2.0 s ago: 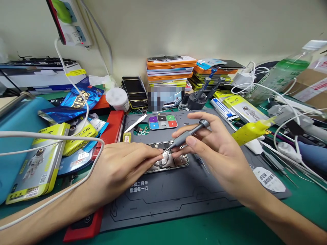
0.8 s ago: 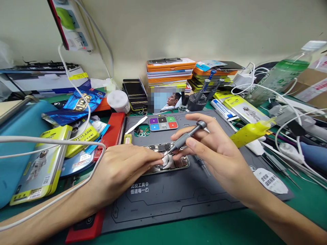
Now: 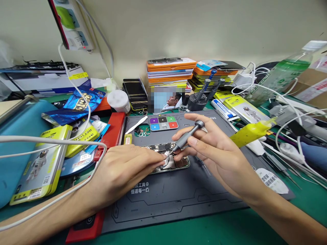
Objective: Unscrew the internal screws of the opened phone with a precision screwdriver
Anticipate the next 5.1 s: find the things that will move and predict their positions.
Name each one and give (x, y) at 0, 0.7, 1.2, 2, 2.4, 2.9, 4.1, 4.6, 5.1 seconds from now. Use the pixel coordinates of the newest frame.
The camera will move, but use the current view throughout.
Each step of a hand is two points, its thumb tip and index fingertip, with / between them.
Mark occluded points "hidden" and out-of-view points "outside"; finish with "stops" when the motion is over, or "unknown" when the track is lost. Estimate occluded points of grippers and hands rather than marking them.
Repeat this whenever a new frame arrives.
grey precision screwdriver: (185, 138) (185, 139) (185, 139) (184, 144) (184, 144) (184, 143) (197, 137) (189, 138) (189, 138)
left hand: (159, 163)/(164, 161) (159, 164)/(165, 162) (160, 166)/(165, 165) (160, 173)/(168, 173) (160, 172)/(168, 170) (162, 173)/(169, 169) (161, 166)/(163, 166) (164, 177)/(163, 181) (166, 179)/(164, 182)
right hand: (188, 134)/(185, 118) (188, 134)/(185, 118) (187, 135)/(184, 117) (184, 137)/(180, 120) (185, 137)/(181, 121) (186, 137)/(181, 122) (193, 141)/(192, 115) (188, 142)/(182, 119) (187, 141)/(180, 121)

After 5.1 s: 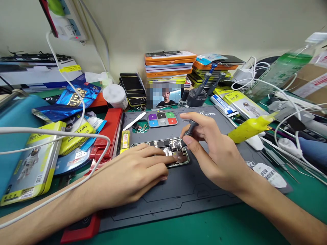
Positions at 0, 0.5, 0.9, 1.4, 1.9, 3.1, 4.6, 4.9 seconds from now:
left hand: (166, 176)/(163, 179) (168, 176)/(164, 177) (167, 173)/(166, 174) (156, 158)/(152, 168) (156, 154)/(158, 158) (157, 154)/(163, 155) (155, 157)/(164, 156) (155, 158)/(164, 158)
right hand: (187, 137)/(180, 115) (184, 136)/(176, 117) (189, 135)/(175, 115) (191, 135)/(177, 115) (185, 142)/(183, 119) (190, 132)/(197, 119) (190, 131)/(194, 118) (188, 128)/(192, 119)

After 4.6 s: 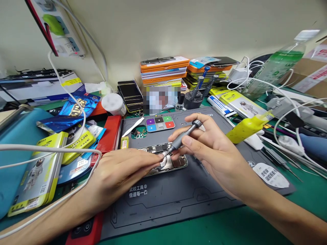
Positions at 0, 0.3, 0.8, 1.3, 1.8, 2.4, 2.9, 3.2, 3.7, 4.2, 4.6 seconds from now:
left hand: (151, 162)/(160, 161) (151, 164)/(160, 163) (154, 165)/(161, 164) (155, 167)/(163, 165) (150, 146)/(152, 160) (147, 152)/(130, 171) (155, 156)/(164, 160) (158, 168)/(171, 167) (158, 168)/(167, 165) (156, 162)/(165, 165) (156, 161)/(163, 164)
right hand: (182, 135)/(186, 122) (181, 133)/(185, 123) (178, 133)/(183, 124) (178, 134)/(180, 124) (185, 143)/(181, 119) (179, 148)/(169, 130) (181, 145)/(177, 123) (183, 143)/(182, 120) (182, 139)/(184, 118) (182, 138)/(186, 118) (181, 141)/(189, 121)

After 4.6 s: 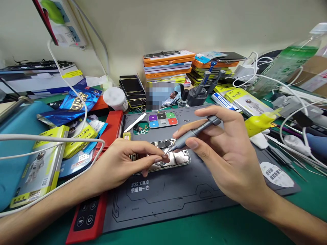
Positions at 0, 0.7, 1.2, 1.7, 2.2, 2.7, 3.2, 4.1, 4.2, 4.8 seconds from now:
grey precision screwdriver: (191, 135) (189, 137) (189, 137) (188, 135) (188, 137) (187, 136) (186, 137) (192, 134) (187, 139) (184, 140)
left hand: (160, 157)/(167, 160) (161, 162)/(170, 161) (161, 163)/(169, 163) (161, 161)/(168, 162) (161, 162)/(169, 162) (161, 161)/(170, 159) (162, 164)/(172, 157) (157, 140)/(163, 151) (158, 143)/(162, 155) (159, 148)/(161, 160)
right hand: (187, 137)/(198, 116) (187, 133)/(196, 115) (186, 133)/(197, 117) (190, 131)/(196, 115) (184, 136)/(194, 116) (188, 126)/(190, 113) (187, 127)/(189, 114) (188, 140)/(183, 114) (185, 142)/(179, 119) (182, 145)/(175, 123)

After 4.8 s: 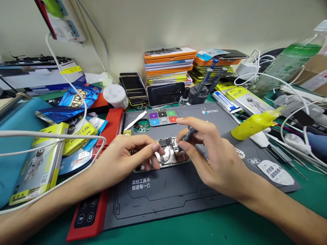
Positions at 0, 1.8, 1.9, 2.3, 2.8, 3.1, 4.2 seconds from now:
grey precision screwdriver: (186, 137) (178, 138) (177, 139) (178, 141) (179, 144) (179, 148) (193, 137)
right hand: (184, 142)/(177, 120) (181, 142)/(168, 115) (179, 141)/(166, 112) (178, 146)/(165, 119) (177, 151)/(165, 126) (176, 153)/(166, 129) (193, 135)/(199, 109)

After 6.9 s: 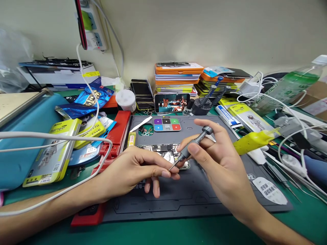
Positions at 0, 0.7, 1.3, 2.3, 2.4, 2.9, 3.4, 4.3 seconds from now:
left hand: (172, 173)/(180, 173) (173, 174)/(179, 177) (174, 175)/(181, 177) (174, 177)/(180, 177) (174, 176)/(180, 177) (175, 177)/(179, 180) (174, 172)/(180, 172) (165, 148)/(166, 160)
right hand: (192, 140)/(195, 122) (187, 140)/(195, 122) (187, 140)/(194, 121) (186, 141)/(193, 122) (187, 141)/(193, 123) (185, 145)/(194, 125) (189, 139)/(192, 122) (186, 148)/(181, 128)

